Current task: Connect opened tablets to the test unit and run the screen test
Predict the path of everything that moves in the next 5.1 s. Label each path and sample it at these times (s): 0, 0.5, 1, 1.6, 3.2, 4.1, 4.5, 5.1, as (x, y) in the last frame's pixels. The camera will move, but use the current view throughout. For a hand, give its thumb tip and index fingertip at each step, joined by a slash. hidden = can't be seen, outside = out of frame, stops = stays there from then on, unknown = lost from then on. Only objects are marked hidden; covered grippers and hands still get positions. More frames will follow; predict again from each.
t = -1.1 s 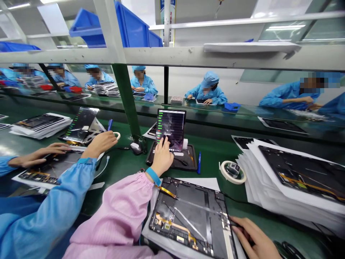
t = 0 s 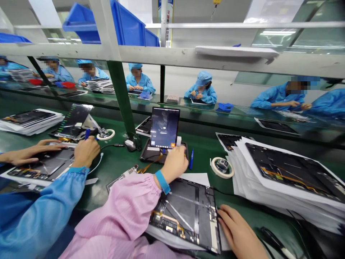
black wired mouse: (315, 241) (315, 241) (315, 241) (315, 241) (317, 242) (305, 248) stops
black charging cable: (220, 211) (220, 190) hidden hidden (223, 230) hidden hidden hidden
black cable with plug: (272, 239) (242, 225) (218, 213) (215, 211) (218, 211) (215, 209) (246, 205) (218, 206)
left hand: (185, 158)/(186, 151) (198, 179)/(192, 183) (197, 180)/(189, 184) (196, 180)/(190, 184) (197, 180)/(191, 183) (198, 181)/(190, 185) stops
right hand: (221, 219)/(216, 211) (221, 195)/(217, 184) (218, 211)/(213, 206) (211, 214)/(211, 198) (311, 240)/(315, 233) (212, 206)/(214, 216) (247, 202)/(240, 206) (218, 208)/(215, 199)

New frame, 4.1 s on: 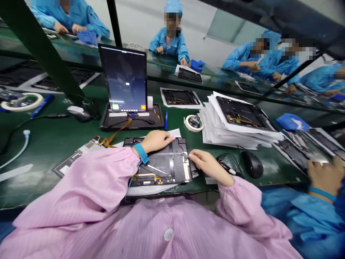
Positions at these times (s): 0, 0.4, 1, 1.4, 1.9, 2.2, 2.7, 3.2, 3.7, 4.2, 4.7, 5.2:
blue marker pen: (166, 119) (166, 119) (166, 119) (166, 119) (166, 119) (166, 119) (166, 119) (166, 119) (166, 119) (166, 119) (167, 124) (172, 128)
black cable with plug: (190, 156) (214, 147) (193, 153) (191, 158) (193, 157) (193, 157) (193, 157) (193, 156) (194, 159) (197, 163) hidden hidden
left hand: (176, 137)/(168, 142) (176, 138)/(167, 142) (176, 139)/(167, 143) (176, 139)/(167, 143) (177, 138)/(169, 141) (177, 138)/(169, 141) (177, 138)/(169, 141) (176, 138)/(169, 141) (177, 139)/(170, 141) (176, 139)/(169, 141) (102, 107)/(102, 99) (117, 104)/(112, 100)
right hand: (189, 154)/(190, 161) (217, 144)/(211, 148) (193, 155)/(190, 148) (188, 160)/(188, 151) unknown

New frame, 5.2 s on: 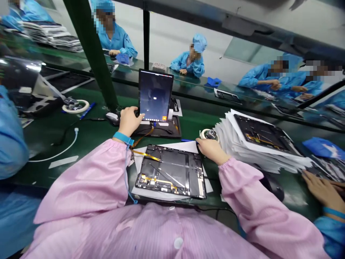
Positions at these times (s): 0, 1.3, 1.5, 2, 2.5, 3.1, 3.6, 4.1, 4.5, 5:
opened black tablet on white sheet: (171, 171) (171, 171) (171, 171) (171, 171) (171, 170) (178, 150) (190, 106) stops
opened black tablet on white sheet: (265, 135) (265, 135) (265, 135) (265, 135) (265, 135) (265, 135) (265, 135) (265, 135) (273, 135) (290, 135)
blue marker pen: (189, 140) (218, 164) (219, 162) (187, 131) stops
orange ribbon cable: (150, 157) (133, 146) (133, 145) (157, 154) (158, 144) (138, 116) (153, 121) (161, 134) (164, 144) (164, 144)
left hand: (144, 115)/(139, 111) (165, 163)/(158, 160) (165, 163)/(157, 160) (158, 160)/(158, 162) (164, 149)/(163, 150) (145, 112)/(146, 116) (158, 123)/(158, 124) (165, 135)/(166, 134) (218, 154)/(218, 152) (264, 128)/(261, 132)
right hand: (201, 143)/(199, 141) (202, 159)/(203, 163) (204, 159)/(206, 164) (196, 123)/(194, 119) (177, 143)/(178, 141) (194, 130)/(194, 132) (207, 93)/(209, 93) (323, 117)/(318, 98) (243, 149)/(249, 140) (271, 145)/(266, 143)

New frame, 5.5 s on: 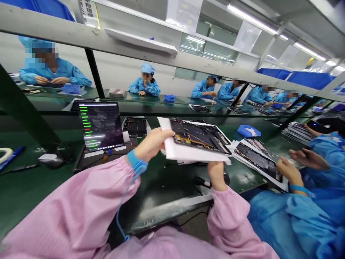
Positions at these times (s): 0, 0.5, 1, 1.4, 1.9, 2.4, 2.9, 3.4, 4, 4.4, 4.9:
opened black tablet on white sheet: (199, 137) (165, 174) (137, 195) stops
orange ribbon cable: (100, 172) (94, 173) (100, 170) (104, 181) (107, 180) (101, 180) (102, 179) (99, 183) (105, 183) (88, 181) (88, 181)
left hand: (176, 134)/(177, 133) (103, 166)/(101, 163) (106, 171)/(107, 170) (107, 182)/(113, 182) (109, 184)/(116, 185) (112, 185)/(115, 186) (112, 184)/(116, 185) (114, 165)/(115, 163) (122, 149)/(123, 146) (140, 167)/(136, 166) (140, 165)/(137, 169)

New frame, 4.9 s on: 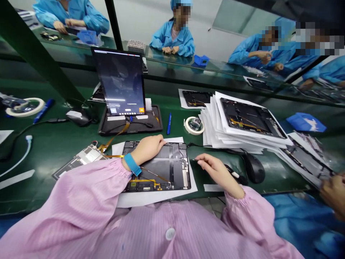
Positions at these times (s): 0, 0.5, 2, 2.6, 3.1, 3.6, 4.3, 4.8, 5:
left hand: (165, 142)/(161, 144) (165, 142)/(162, 144) (166, 143)/(161, 146) (164, 136)/(161, 138) (109, 113)/(111, 107) (115, 109)/(105, 97) (126, 113)/(125, 100) (137, 110)/(139, 98) (164, 134)/(166, 131)
right hand: (199, 161)/(196, 160) (193, 162)/(190, 162) (195, 167)/(188, 163) (192, 167)/(188, 162) stops

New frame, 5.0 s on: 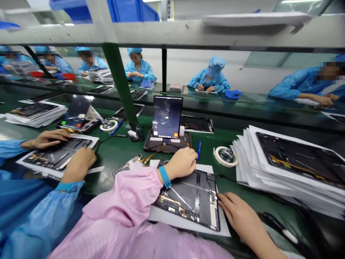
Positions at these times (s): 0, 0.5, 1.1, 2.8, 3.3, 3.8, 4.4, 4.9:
black wired mouse: (326, 237) (326, 237) (326, 237) hidden hidden hidden (301, 218) (301, 218)
black charging cable: (222, 176) (222, 176) (221, 196) (220, 201) (220, 201) (220, 201) (222, 194) hidden
black cable with plug: (220, 198) hidden hidden (221, 206) (221, 206) (221, 206) (221, 206) (221, 193)
left hand: (193, 159)/(195, 156) (199, 172)/(197, 172) stops
right hand: (220, 200)/(216, 195) (223, 180)/(218, 171) (218, 197)/(219, 195) unknown

